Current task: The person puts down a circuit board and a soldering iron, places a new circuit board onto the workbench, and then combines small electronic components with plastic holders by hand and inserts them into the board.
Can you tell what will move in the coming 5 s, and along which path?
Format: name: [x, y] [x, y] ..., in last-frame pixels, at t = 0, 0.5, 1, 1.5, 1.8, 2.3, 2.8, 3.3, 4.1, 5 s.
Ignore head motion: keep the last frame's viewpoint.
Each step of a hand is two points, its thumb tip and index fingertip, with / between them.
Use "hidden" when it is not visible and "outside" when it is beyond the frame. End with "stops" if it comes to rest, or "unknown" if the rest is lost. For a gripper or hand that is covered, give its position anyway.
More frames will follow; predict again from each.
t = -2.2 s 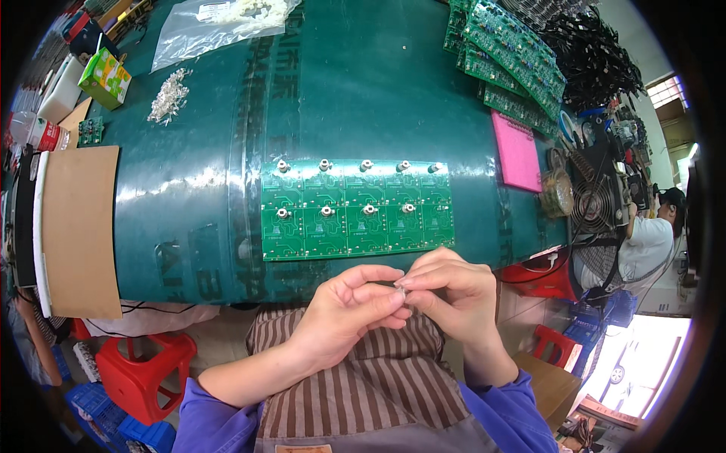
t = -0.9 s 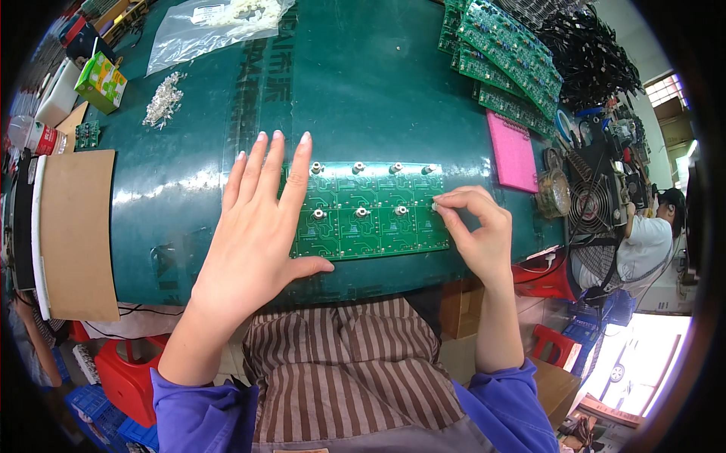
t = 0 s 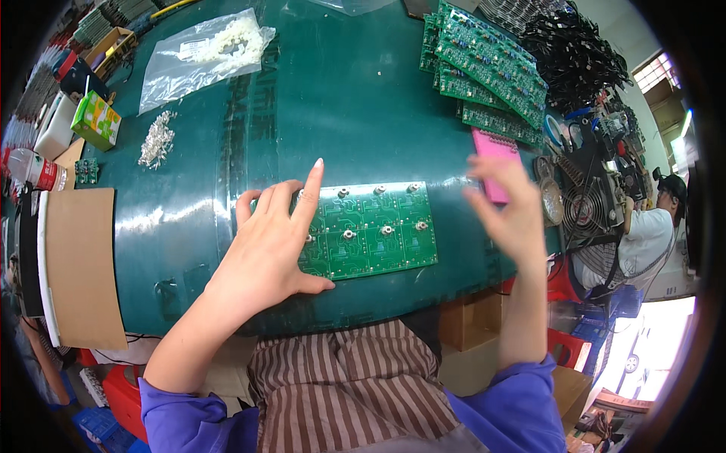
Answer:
green circuit board panel: [344, 232] [334, 124] [324, 80] stops
green circuit board panel: [495, 59] [481, 47] [482, 47] [490, 53] [511, 56] [396, 128] [351, 197] [353, 228] stops
handful of white plastic holders: hidden hidden hidden hidden hidden [229, 42] [214, 20] [228, 42] [345, 234] [356, 262]
small component with white holder: [421, 225] [397, 113] [385, 69] stops
small component with white holder: hidden hidden hidden hidden hidden hidden hidden hidden [501, 136] [400, 229]
left hand: [318, 282]/[315, 164] [318, 168]/[302, 69] [310, 109]/[305, 40] [247, 29]/[236, 24] [256, 35]/[239, 28] [234, 35]/[226, 38] [218, 7]/[217, 15] [241, 25]/[248, 17] [366, 204]/[387, 215] [380, 218]/[386, 243]
right hand: [470, 195]/[478, 177] [497, 102]/[505, 40] [506, 99]/[514, 39] [502, 100]/[518, 39] [516, 97]/[537, 41] [435, 187]/[424, 82] [365, 229]/[353, 209] [441, 197]/[458, 177] [503, 141]/[505, 138] [404, 242]/[412, 232]

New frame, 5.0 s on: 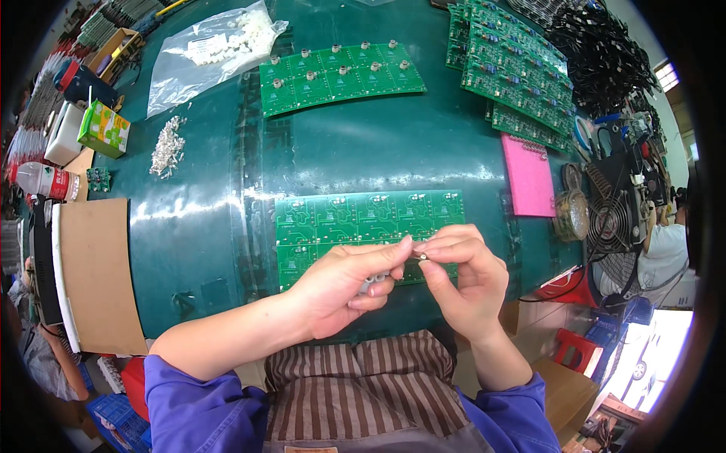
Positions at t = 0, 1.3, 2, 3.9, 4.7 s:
handful of white plastic holders: [373, 282] [375, 279] [375, 283] [367, 272] [369, 267]
small component with white holder: [420, 255] [452, 190] [450, 193] stops
left hand: [399, 238]/[405, 263] [392, 256]/[413, 258] [395, 257]/[414, 257] [409, 262]/[424, 258] [412, 259]/[422, 257]
right hand: [423, 263]/[432, 255] [459, 188]/[458, 184] [458, 195]/[460, 189] [435, 270]/[437, 257] [424, 273]/[427, 263]

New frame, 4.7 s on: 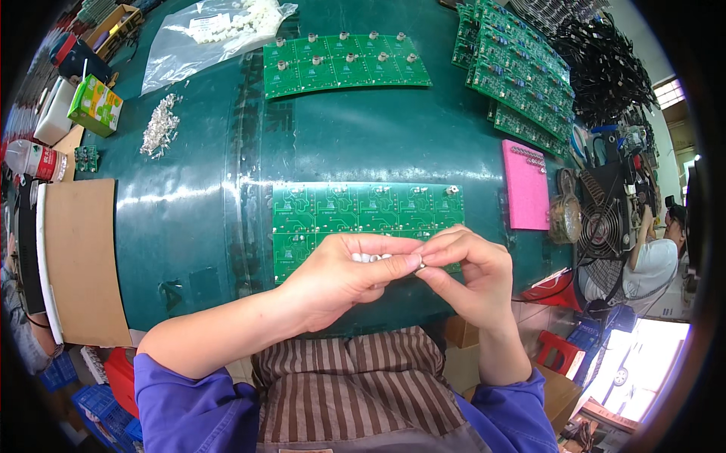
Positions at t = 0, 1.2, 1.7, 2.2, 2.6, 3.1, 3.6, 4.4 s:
handful of white plastic holders: [369, 259] [370, 275] [373, 278] [367, 265] [365, 257] [369, 259] [371, 272] [373, 267]
small component with white holder: [421, 264] [415, 186] stops
small component with white holder: hidden hidden hidden [515, 142] [424, 248] [425, 259] [457, 227] [455, 227]
left hand: [414, 252]/[422, 250] [397, 233]/[413, 248] [398, 246]/[413, 246] [398, 238]/[412, 246] [404, 243]/[418, 246] [415, 254]/[419, 253] [396, 240]/[408, 241] [391, 224]/[403, 243]
right hand: [424, 267]/[429, 257] [427, 192]/[429, 185] [518, 147]/[523, 143] [521, 147]/[523, 144] [431, 255]/[434, 240] [429, 262]/[434, 254] [468, 228]/[468, 221] [467, 229]/[467, 223]

